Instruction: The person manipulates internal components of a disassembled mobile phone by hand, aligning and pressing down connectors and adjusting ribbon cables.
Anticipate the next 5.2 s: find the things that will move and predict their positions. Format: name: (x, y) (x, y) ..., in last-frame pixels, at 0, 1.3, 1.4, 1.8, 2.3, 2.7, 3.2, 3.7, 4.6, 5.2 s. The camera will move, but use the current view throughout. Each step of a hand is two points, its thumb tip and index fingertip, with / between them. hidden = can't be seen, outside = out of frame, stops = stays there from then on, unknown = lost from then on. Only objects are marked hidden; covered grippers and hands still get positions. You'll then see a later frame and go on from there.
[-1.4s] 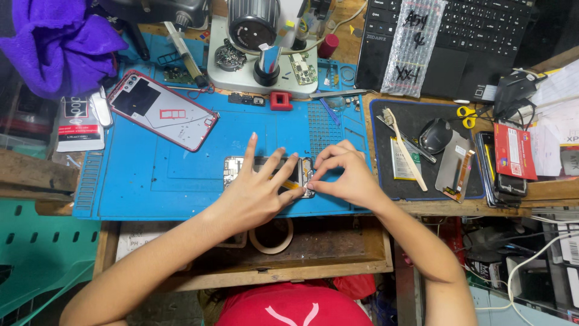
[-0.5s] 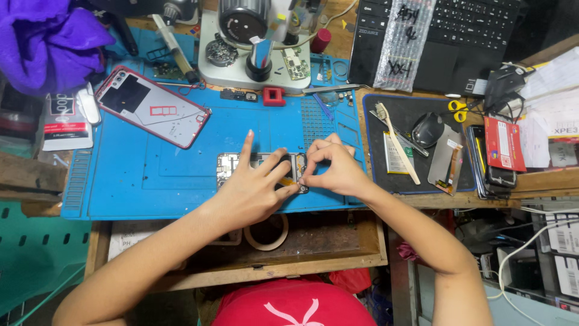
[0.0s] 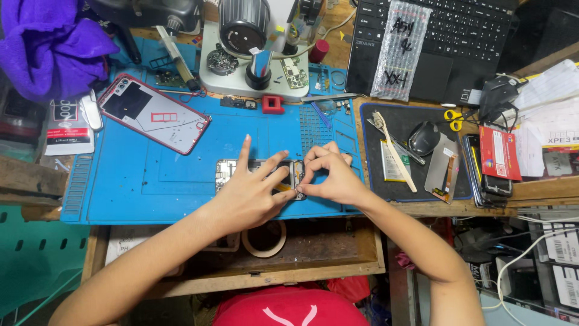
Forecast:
left hand: (284, 205)/(295, 193) (283, 208)/(293, 193) (285, 205)/(291, 192) (284, 209)/(294, 192) (284, 206)/(292, 193) (283, 210)/(293, 195) (280, 208)/(287, 197) (253, 200)/(256, 175) (231, 199)/(233, 178) (231, 206)/(223, 151)
right hand: (299, 194)/(307, 190) (301, 191)/(307, 187) (301, 190)/(308, 187) (301, 196)/(309, 191) (300, 192)/(308, 189) (300, 193)/(308, 190) (300, 188)/(307, 184) (305, 204)/(299, 193) (260, 194)/(240, 183) (257, 193)/(239, 185)

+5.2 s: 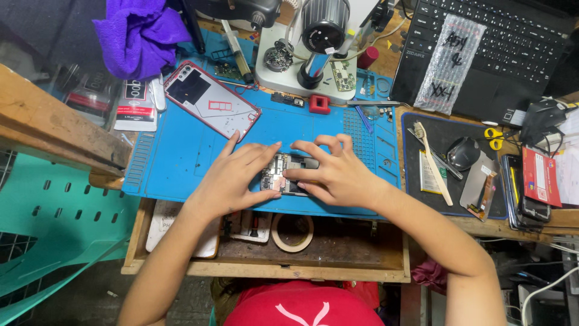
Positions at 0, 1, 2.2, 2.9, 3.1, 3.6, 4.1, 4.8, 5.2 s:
left hand: (278, 196)/(279, 143) (275, 196)/(267, 151) (274, 193)/(266, 169) (282, 196)/(285, 173) stops

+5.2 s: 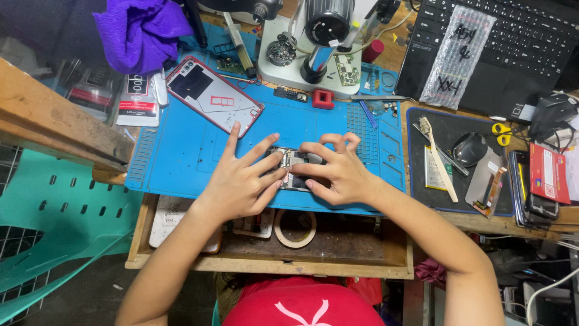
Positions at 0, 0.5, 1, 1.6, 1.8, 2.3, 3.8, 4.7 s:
right hand: (309, 183)/(295, 170) (304, 184)/(295, 172) (306, 183)/(294, 170) (305, 183)/(295, 173) (304, 181)/(296, 174) (291, 167)/(292, 160) stops

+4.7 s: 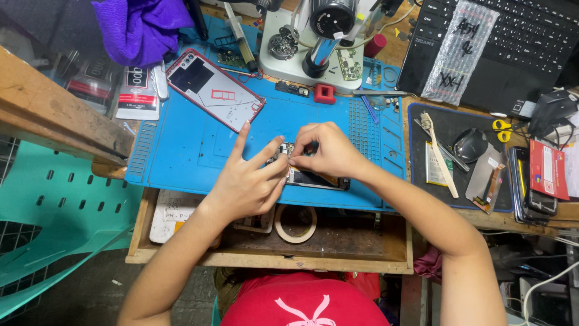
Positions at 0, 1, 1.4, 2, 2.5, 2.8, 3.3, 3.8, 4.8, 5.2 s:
right hand: (293, 162)/(294, 157) (292, 163)/(296, 155) (291, 162)/(290, 153) (293, 162)/(294, 157) (290, 162)/(293, 157) (291, 158)/(293, 153) (290, 159)/(293, 152) (289, 161)/(292, 154) (315, 171)/(295, 161) (308, 177)/(295, 161)

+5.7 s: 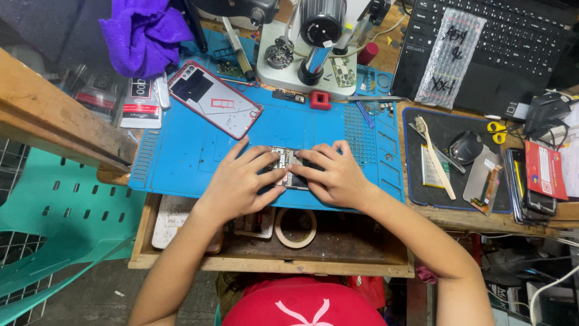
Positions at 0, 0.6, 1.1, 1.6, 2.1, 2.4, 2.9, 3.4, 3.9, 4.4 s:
orange ribbon cable: hidden hidden (295, 173) (310, 174) stops
left hand: (281, 188)/(284, 170) (284, 189)/(282, 171) (282, 189)/(278, 172) (281, 188)/(284, 152) (280, 192)/(269, 154) (280, 192)/(269, 155) (279, 191)/(269, 157) (277, 189)/(279, 169) stops
right hand: (309, 179)/(290, 166) (304, 177)/(290, 168) (290, 167)/(291, 160) (283, 164)/(286, 152) (286, 172)/(286, 166) (287, 172)/(287, 165) (288, 173)/(284, 170) (285, 167)/(285, 147) (285, 163)/(294, 140) (283, 165)/(291, 148)

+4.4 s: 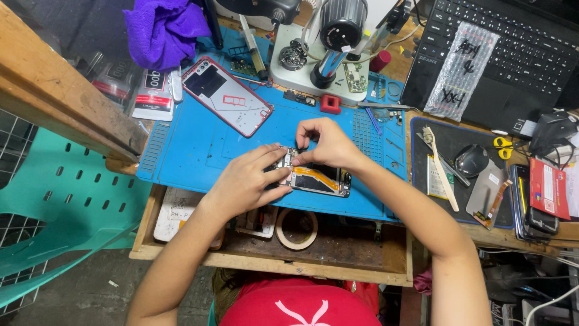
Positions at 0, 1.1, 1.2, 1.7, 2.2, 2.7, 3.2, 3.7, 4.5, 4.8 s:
left hand: (289, 189)/(287, 170) (290, 187)/(289, 168) (289, 187)/(289, 167) (289, 187)/(291, 166) (289, 189)/(288, 164) (290, 189)/(291, 167) (290, 189)/(291, 168) (289, 189)/(289, 165) (290, 188)/(291, 166) (287, 171)/(292, 160)
right hand: (293, 165)/(302, 150) (309, 172)/(296, 167) (310, 172)/(297, 167) (309, 172)/(298, 167) (309, 173)/(296, 166) (310, 172)/(297, 165) (310, 174)/(296, 169) (310, 173)/(297, 167) (310, 170)/(296, 167) (304, 163)/(300, 149)

